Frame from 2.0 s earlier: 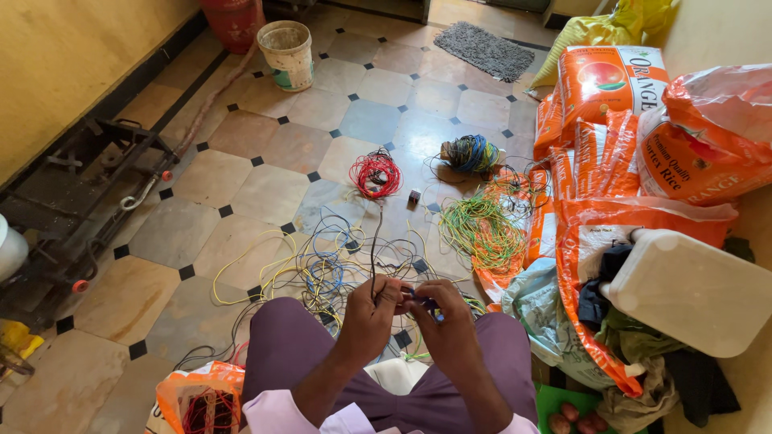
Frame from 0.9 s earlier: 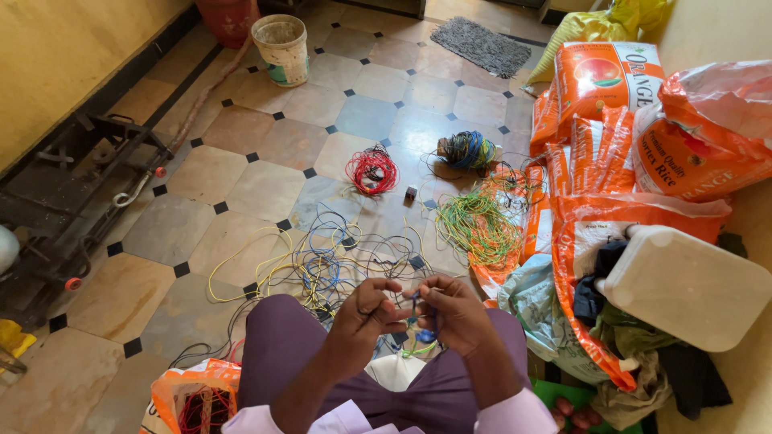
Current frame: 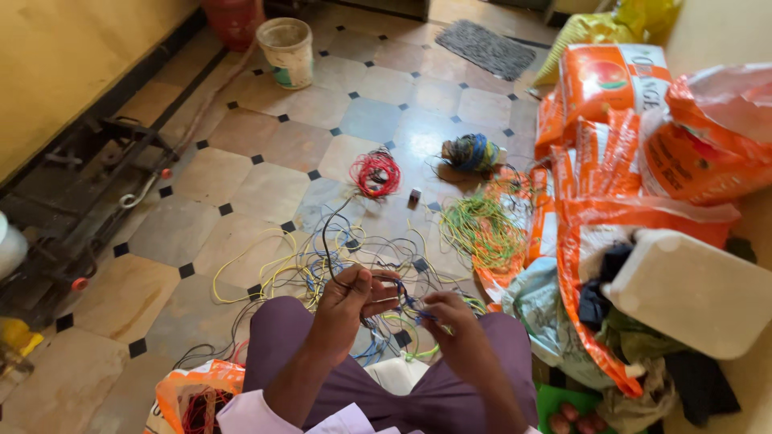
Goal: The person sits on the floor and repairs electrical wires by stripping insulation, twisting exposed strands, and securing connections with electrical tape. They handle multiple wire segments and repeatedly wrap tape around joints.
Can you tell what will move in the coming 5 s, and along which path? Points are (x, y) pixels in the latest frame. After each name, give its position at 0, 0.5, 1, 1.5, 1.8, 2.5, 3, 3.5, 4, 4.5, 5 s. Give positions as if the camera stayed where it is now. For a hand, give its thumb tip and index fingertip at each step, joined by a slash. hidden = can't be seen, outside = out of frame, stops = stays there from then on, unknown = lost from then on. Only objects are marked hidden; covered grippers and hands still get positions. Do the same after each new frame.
black electrical wire: (332, 269) (375, 306) (358, 274) (366, 274) (357, 282) (343, 292) (325, 284) (345, 287) (348, 273) (322, 271) (317, 273)
blue tape strip: (419, 311) (416, 289) (397, 300) (402, 298) (405, 302) (407, 314) (409, 313) (417, 279) (390, 292) (367, 321) (378, 321)
left hand: (364, 269)/(377, 289) (401, 308)/(398, 305) (381, 282)/(395, 282) (387, 283)/(399, 285) (382, 280)/(397, 291) (372, 283)/(384, 296) (357, 277)/(371, 294) (378, 292)/(390, 303) (374, 289)/(385, 286) (349, 273)/(365, 284) (346, 273)/(358, 286)
right hand: (424, 323)/(419, 309) (436, 259)/(429, 247) (413, 277)/(409, 257) (395, 308)/(400, 302) (417, 305)/(415, 295) (424, 305)/(420, 301) (427, 323)/(416, 318) (436, 287)/(415, 267) (388, 303)/(381, 296) (407, 302)/(397, 277) (385, 338)/(382, 325)

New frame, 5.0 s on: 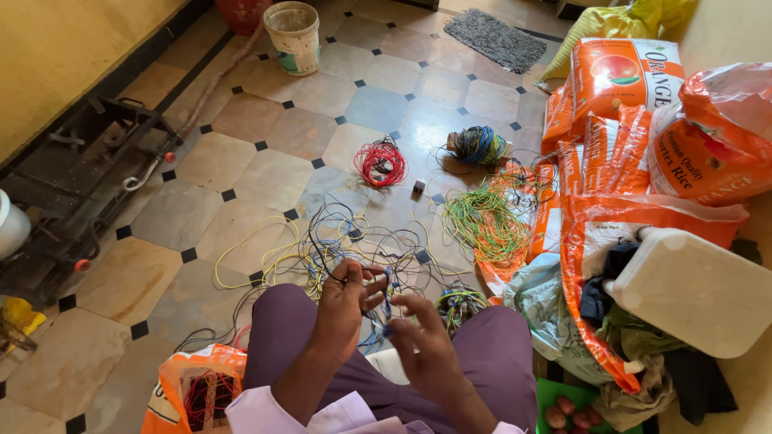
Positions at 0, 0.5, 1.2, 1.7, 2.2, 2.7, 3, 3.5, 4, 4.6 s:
black electrical wire: (326, 265) (328, 271) (336, 263) (331, 278) (338, 275) (371, 262) (349, 262) (376, 260) (336, 260) (350, 262)
blue tape strip: (386, 316) (443, 299) (395, 319) (417, 300) (436, 265) (406, 278) (402, 284) (395, 301) (386, 296) (390, 295)
left hand: (355, 266)/(366, 280) (358, 266)/(372, 278) (370, 271)/(374, 283) (368, 274)/(375, 286) (374, 276)/(387, 284) (396, 287)/(395, 291) (386, 282)/(392, 284) (389, 277)/(386, 282) (364, 265)/(374, 272) (374, 268)/(384, 281)
right hand: (392, 333)/(390, 320) (475, 299)/(466, 277) (404, 335)/(410, 336) (430, 310)/(434, 316) (433, 276)/(427, 271) (425, 272)/(402, 266) (400, 301)/(391, 279) (382, 321)/(378, 303) (375, 323)/(373, 298) (394, 301)/(399, 285)

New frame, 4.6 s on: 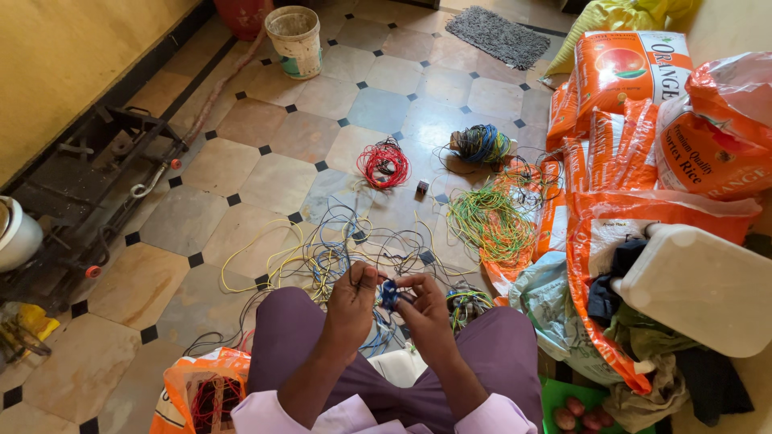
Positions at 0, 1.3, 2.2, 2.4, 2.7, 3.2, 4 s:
black electrical wire: (350, 263) (354, 266) (338, 266) (331, 267) (346, 264) (324, 270) (319, 268)
blue tape strip: (391, 295) (401, 294) (405, 273) (399, 270) (393, 288) (418, 294) (440, 259)
left hand: (373, 269)/(384, 282) (377, 275)/(382, 290) (388, 276)/(396, 288) (382, 274)/(394, 283) (379, 267)/(382, 271) (362, 262)/(375, 273) (375, 269)/(386, 281)
right hand: (395, 301)/(400, 286) (400, 302)/(403, 292) (410, 283)/(403, 271) (414, 273)/(403, 271) (403, 301)/(416, 287) (426, 301)/(431, 294) (453, 251)/(453, 246)

